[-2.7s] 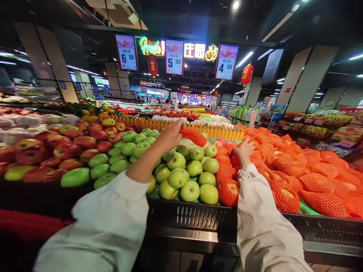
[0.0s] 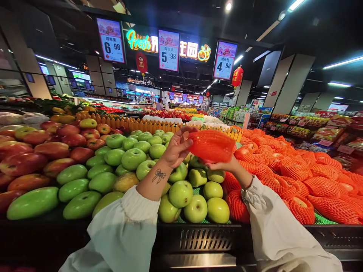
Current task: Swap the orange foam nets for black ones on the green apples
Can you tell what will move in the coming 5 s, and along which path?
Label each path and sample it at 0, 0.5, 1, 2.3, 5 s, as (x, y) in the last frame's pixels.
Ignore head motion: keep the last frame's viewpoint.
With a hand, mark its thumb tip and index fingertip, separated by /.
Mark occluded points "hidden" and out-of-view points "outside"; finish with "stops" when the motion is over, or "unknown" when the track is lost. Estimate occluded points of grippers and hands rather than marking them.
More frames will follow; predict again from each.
orange foam net: (212, 146) (214, 151) (214, 149) (204, 158) (217, 149)
red apple: hidden hidden hidden (198, 143) (215, 148)
left hand: (198, 141)/(195, 132) (209, 152)/(201, 141) (209, 153)/(202, 139) (207, 148)/(197, 135) (212, 151)/(201, 142)
right hand: (207, 165)/(207, 149) (205, 164)/(206, 147) (216, 146)/(210, 139) (213, 153)/(213, 150) (213, 148)/(213, 147)

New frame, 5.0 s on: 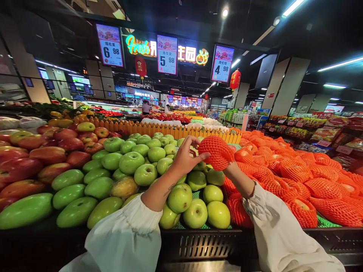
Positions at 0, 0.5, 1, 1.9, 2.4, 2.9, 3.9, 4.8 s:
orange foam net: (216, 152) (219, 150) (208, 154) (215, 149) (208, 151) (204, 151) (203, 150) (225, 143)
red apple: (214, 150) (212, 153) (210, 156) (222, 149) (208, 152) (204, 151) (203, 151) (225, 143)
left hand: (210, 153)/(200, 144) (211, 152)/(202, 152) (200, 139)/(193, 145) (202, 156)/(201, 154) (203, 165)/(206, 139) (201, 164)/(205, 139) (199, 161)/(204, 137) (196, 149)/(201, 141)

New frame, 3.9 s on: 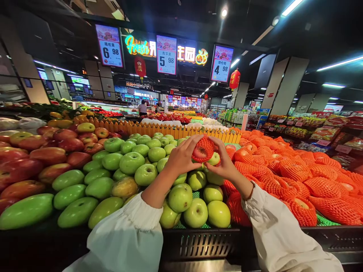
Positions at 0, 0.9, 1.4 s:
orange foam net: (202, 150) (224, 143) (229, 133)
red apple: (202, 150) (224, 143) (229, 133)
left hand: (199, 161)/(204, 136) (196, 148)/(201, 140) (194, 146)/(196, 141)
right hand: (205, 163)/(208, 139) (219, 144)/(230, 136) (222, 134)/(232, 127)

